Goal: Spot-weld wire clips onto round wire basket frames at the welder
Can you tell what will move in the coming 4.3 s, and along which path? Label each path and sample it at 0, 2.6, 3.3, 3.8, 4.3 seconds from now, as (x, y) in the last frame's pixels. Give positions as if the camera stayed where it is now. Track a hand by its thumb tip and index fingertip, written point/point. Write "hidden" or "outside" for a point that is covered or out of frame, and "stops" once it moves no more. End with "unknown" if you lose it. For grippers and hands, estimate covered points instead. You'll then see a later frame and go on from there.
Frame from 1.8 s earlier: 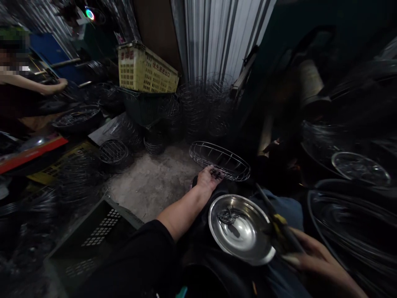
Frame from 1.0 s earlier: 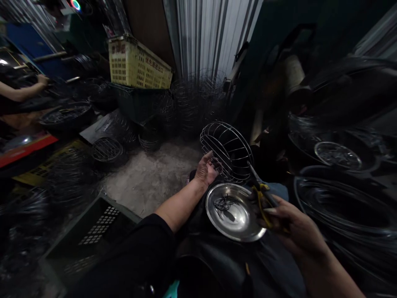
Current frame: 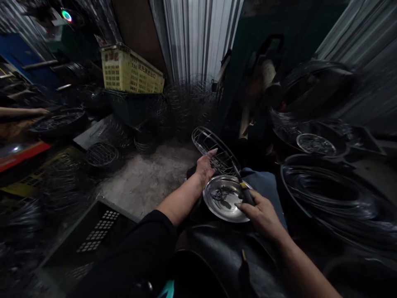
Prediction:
round wire basket with ribbed sides: (215, 154) hidden hidden (206, 147) (207, 166)
yellow and black pliers: (245, 191) (241, 199) (244, 195) (241, 199) (256, 200)
right hand: (238, 201)/(237, 198) (244, 224)/(242, 216) (242, 206)/(242, 211) (240, 211)/(241, 214) (250, 213)/(247, 206)

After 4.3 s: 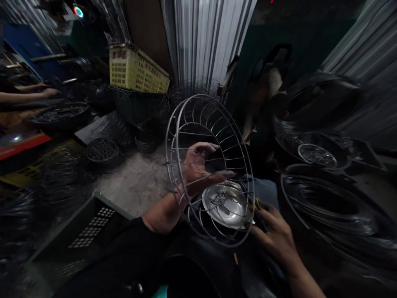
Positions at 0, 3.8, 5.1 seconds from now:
left hand: (235, 181)/(210, 149) (227, 166)/(223, 161) (256, 170)/(251, 141)
right hand: (249, 220)/(247, 213) (303, 229)/(310, 238) unknown

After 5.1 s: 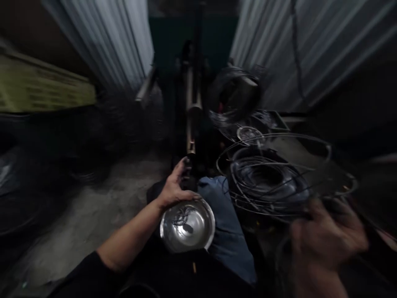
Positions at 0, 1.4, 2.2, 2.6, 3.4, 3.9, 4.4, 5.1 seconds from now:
round wire frame with parallel bars: hidden (186, 146) (185, 146) (184, 147) (185, 148) (184, 148) (183, 144) (176, 140)
small wire clip: hidden hidden hidden (186, 220) (234, 223) (230, 217) (200, 159) (191, 156)
left hand: (197, 195)/(188, 158) (170, 148)/(166, 148) (172, 148)/(167, 152) (172, 149)/(167, 152) (174, 151)/(167, 153) (172, 152)/(166, 154) (170, 148)/(163, 149) (160, 143)/(156, 142)

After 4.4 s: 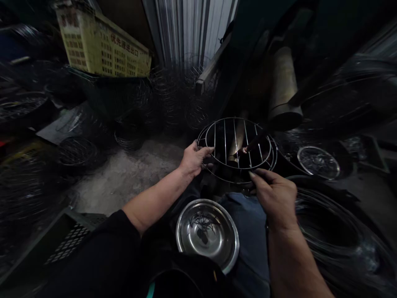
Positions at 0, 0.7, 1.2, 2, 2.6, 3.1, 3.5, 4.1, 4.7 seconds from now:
round wire frame with parallel bars: (237, 149) (231, 142) (233, 139) (236, 141) (233, 142) (230, 144) (234, 147) (235, 148) (231, 142)
small wire clip: (249, 172) (241, 166) (242, 159) (244, 159) hidden hidden hidden hidden hidden
small wire clip: hidden hidden hidden hidden hidden (247, 213) (253, 231) (260, 209) (237, 165)
left hand: (218, 147)/(207, 145) (208, 138)/(202, 134) (209, 134)/(204, 131) (211, 133)/(207, 131) (210, 135)/(204, 131) (207, 141)/(201, 137) (213, 143)/(205, 139) (211, 144)/(204, 140) (211, 140)/(204, 135)
right hand: (249, 171)/(248, 170) (241, 166)/(244, 167) (243, 161)/(246, 160) (247, 160)/(247, 160) (203, 224)/(198, 225) (248, 217)/(246, 212) (253, 230)/(256, 231) (261, 211)/(259, 207) (236, 166)/(238, 164)

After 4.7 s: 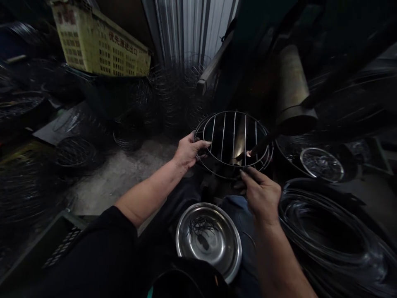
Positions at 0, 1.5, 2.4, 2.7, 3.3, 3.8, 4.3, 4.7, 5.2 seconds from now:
round wire frame with parallel bars: (233, 144) (243, 142) (243, 140) (243, 140) (244, 143) (244, 141) (243, 141) (240, 142) (238, 145)
small wire clip: (240, 168) (246, 160) (240, 165) (242, 162) (243, 161) (244, 162) hidden hidden hidden
small wire clip: (248, 238) hidden hidden hidden hidden hidden (243, 234) (248, 227) (236, 167)
left hand: (213, 143)/(205, 137) (220, 134)/(213, 130) (221, 134)/(213, 129) (222, 132)/(213, 126) (220, 132)/(211, 129) (221, 132)/(215, 130) (219, 126)/(214, 124) (216, 128)/(210, 126) (216, 137)/(206, 135)
right hand: (239, 170)/(241, 167) (247, 160)/(249, 162) (242, 167)/(247, 167) (244, 163)/(248, 164) (243, 163)/(248, 162) (243, 161)/(247, 162) (252, 241)/(240, 235) (253, 232)/(245, 224) (236, 166)/(236, 164)

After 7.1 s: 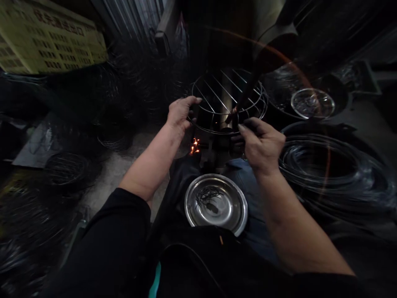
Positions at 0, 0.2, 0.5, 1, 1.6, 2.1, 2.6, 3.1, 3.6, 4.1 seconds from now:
round wire frame with parallel bars: (228, 100) (229, 101) (224, 102) (215, 106) (220, 108) (220, 106) (222, 103) (221, 100) (221, 101) (223, 103)
small wire clip: hidden hidden hidden (213, 195) (237, 184) (228, 147) (233, 126) (230, 125) (230, 121) (233, 123)
left hand: (202, 95)/(194, 97) (201, 93)/(194, 91) (198, 101)/(188, 99) (191, 106)/(181, 109) (199, 112)/(187, 112) (199, 112)/(188, 111) (199, 109)/(188, 107) (200, 104)/(188, 104) stops
right hand: (241, 125)/(240, 126) (259, 194)/(255, 188) (244, 205)/(236, 200) (219, 198)/(212, 198) (236, 187)/(235, 183) (231, 151)/(230, 148) (233, 126)/(237, 128) (232, 126)/(234, 128) (232, 122)/(234, 125) (231, 124)/(236, 122)

